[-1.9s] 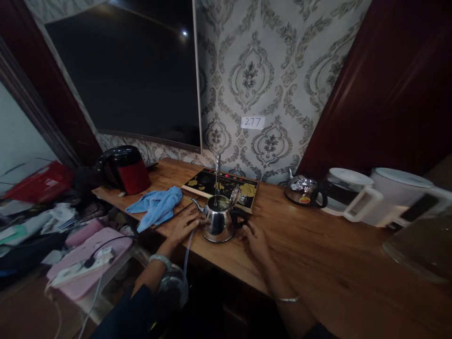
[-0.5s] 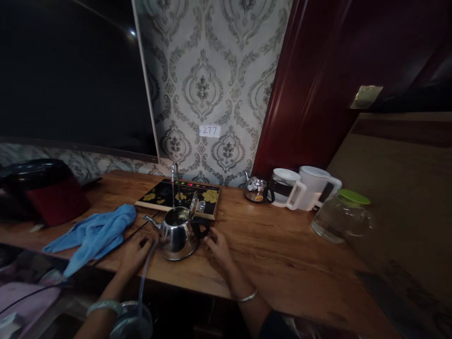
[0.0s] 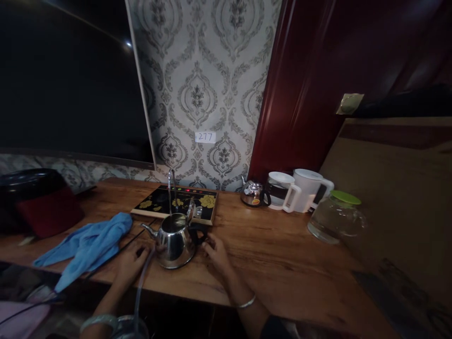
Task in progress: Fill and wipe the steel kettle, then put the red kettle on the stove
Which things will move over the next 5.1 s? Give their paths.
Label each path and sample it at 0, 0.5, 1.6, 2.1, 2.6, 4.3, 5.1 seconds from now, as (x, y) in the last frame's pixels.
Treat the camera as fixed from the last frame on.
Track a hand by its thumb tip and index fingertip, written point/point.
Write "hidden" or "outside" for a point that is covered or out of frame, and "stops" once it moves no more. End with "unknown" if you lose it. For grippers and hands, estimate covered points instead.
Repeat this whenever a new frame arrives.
right hand: (201, 243)/(200, 235) (203, 246)/(202, 240) (203, 247)/(202, 241) (202, 247)/(201, 242) (202, 247)/(202, 242) (202, 247)/(200, 245) (201, 245)/(202, 254)

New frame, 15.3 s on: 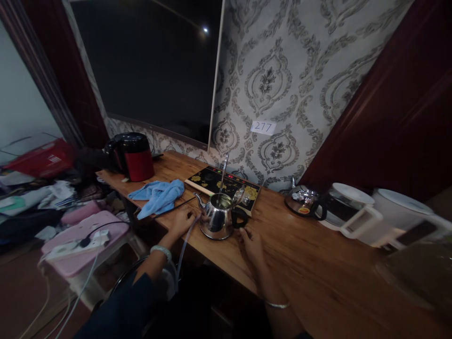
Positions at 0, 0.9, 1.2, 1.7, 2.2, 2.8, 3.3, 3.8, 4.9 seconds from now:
right hand: (240, 227)/(238, 235) (239, 227)/(238, 235) (238, 227)/(236, 232) (238, 226)/(237, 232) (239, 227)/(237, 232) (239, 226)/(236, 226) (239, 226)/(237, 226) (239, 226)/(236, 224) (238, 236)/(238, 233)

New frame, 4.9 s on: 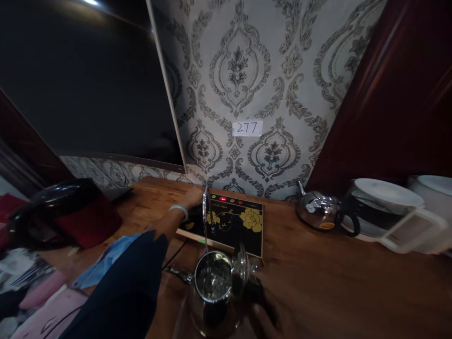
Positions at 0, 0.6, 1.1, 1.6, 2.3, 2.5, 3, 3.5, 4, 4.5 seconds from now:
blue cloth: (108, 259) (108, 259) (108, 259) (130, 272) (107, 317) outside outside outside outside outside

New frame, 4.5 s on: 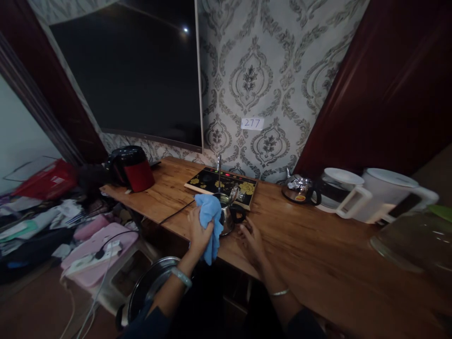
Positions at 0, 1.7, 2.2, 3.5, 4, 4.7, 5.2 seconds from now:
blue cloth: (210, 221) (256, 251) (267, 248) (243, 219) (241, 228) (233, 240) (251, 234)
right hand: (241, 224)/(242, 215) (263, 243)/(256, 226) (279, 239)/(278, 236) (244, 206)/(240, 200) (247, 217)/(241, 212) (239, 244)/(233, 228) (254, 218)/(252, 206)

